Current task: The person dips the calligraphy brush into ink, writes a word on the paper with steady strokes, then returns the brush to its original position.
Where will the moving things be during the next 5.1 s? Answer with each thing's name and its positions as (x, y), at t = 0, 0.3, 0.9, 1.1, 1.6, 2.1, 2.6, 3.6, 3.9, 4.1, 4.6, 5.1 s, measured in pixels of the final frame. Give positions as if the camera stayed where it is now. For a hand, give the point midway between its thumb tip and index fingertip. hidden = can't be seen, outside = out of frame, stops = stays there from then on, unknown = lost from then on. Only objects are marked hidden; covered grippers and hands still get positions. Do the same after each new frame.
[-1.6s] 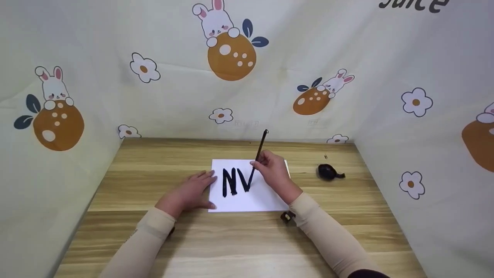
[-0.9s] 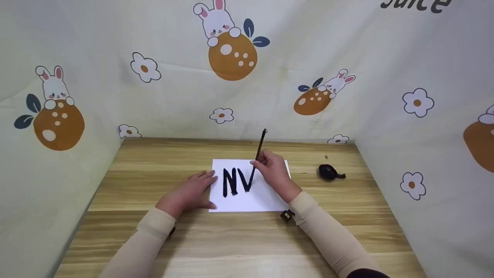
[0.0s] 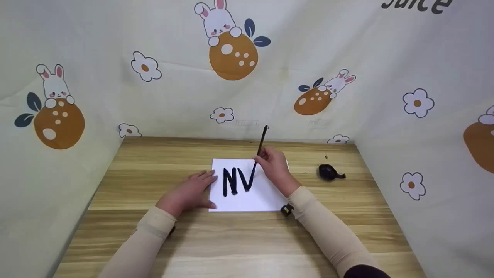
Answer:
black calligraphy brush: (259, 153) (259, 151) (260, 149) (260, 149) (263, 147) (270, 145) (269, 146) (265, 152) (264, 154) (264, 155) (264, 158) (263, 160)
right hand: (252, 159) (253, 156) (255, 154) (255, 153) (258, 151) (263, 150) (261, 152) (258, 157) (257, 160) (257, 161) (257, 164) (256, 168)

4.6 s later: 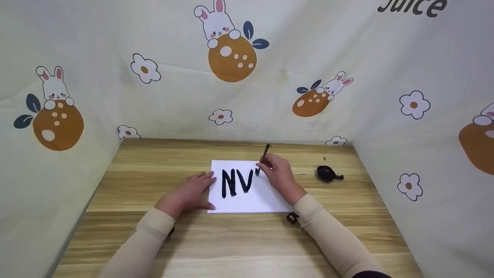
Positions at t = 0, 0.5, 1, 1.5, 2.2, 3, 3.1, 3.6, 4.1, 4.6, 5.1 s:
black calligraphy brush: (262, 159) (262, 162) (262, 166) (261, 169) (262, 172) (267, 170) (268, 168) (274, 162) (273, 158) (272, 158) (271, 162)
right hand: (256, 165) (255, 169) (255, 173) (255, 177) (255, 181) (259, 178) (260, 177) (266, 168) (264, 165) (264, 164) (263, 168)

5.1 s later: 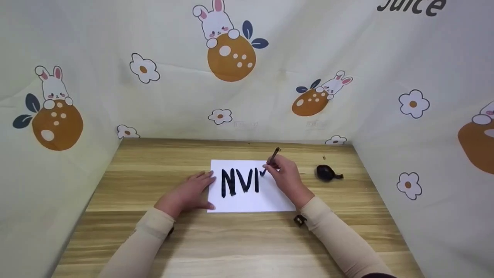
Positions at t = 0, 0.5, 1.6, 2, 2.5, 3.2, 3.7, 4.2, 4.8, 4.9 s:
black calligraphy brush: (270, 161) (270, 164) (271, 169) (274, 165) (280, 156) (279, 158) (280, 160) (281, 162) stops
right hand: (263, 168) (263, 171) (263, 177) (266, 172) (271, 161) (271, 163) (271, 165) (272, 168) (271, 172) (271, 172)

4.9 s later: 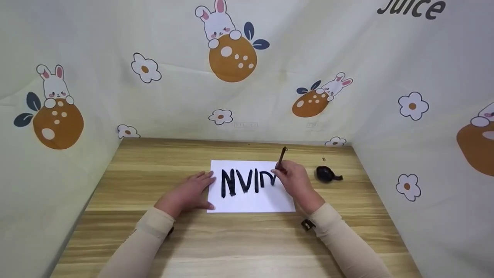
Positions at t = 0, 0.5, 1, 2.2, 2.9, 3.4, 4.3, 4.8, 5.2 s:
black calligraphy brush: (279, 165) (274, 167) (269, 166) (280, 159) (290, 156) (288, 157) (287, 160) (286, 161) (287, 164)
right hand: (271, 173) (267, 175) (262, 175) (271, 167) (280, 162) (280, 162) (278, 166) (278, 168) (277, 171)

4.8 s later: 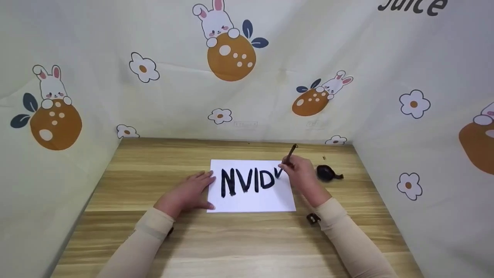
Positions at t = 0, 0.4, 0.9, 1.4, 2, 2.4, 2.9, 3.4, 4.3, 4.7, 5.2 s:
black calligraphy brush: (286, 161) (287, 163) (286, 166) (286, 168) (285, 170) (285, 170) (293, 164) (298, 163) (293, 168) stops
right hand: (278, 167) (277, 170) (277, 175) (277, 178) (277, 180) (277, 180) (283, 172) (289, 167) (285, 171) (284, 174) (284, 176)

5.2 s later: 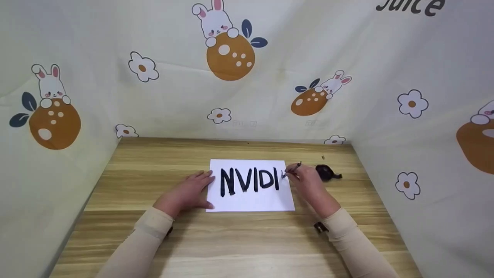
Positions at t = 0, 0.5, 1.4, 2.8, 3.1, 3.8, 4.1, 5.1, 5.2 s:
black calligraphy brush: (292, 170) (291, 171) (296, 170) (297, 169) (298, 171) (299, 172) (303, 168) (308, 166) (308, 167)
right hand: (283, 175) (282, 178) (286, 176) (289, 174) (289, 176) (290, 180) (293, 174) (296, 170) (297, 170)

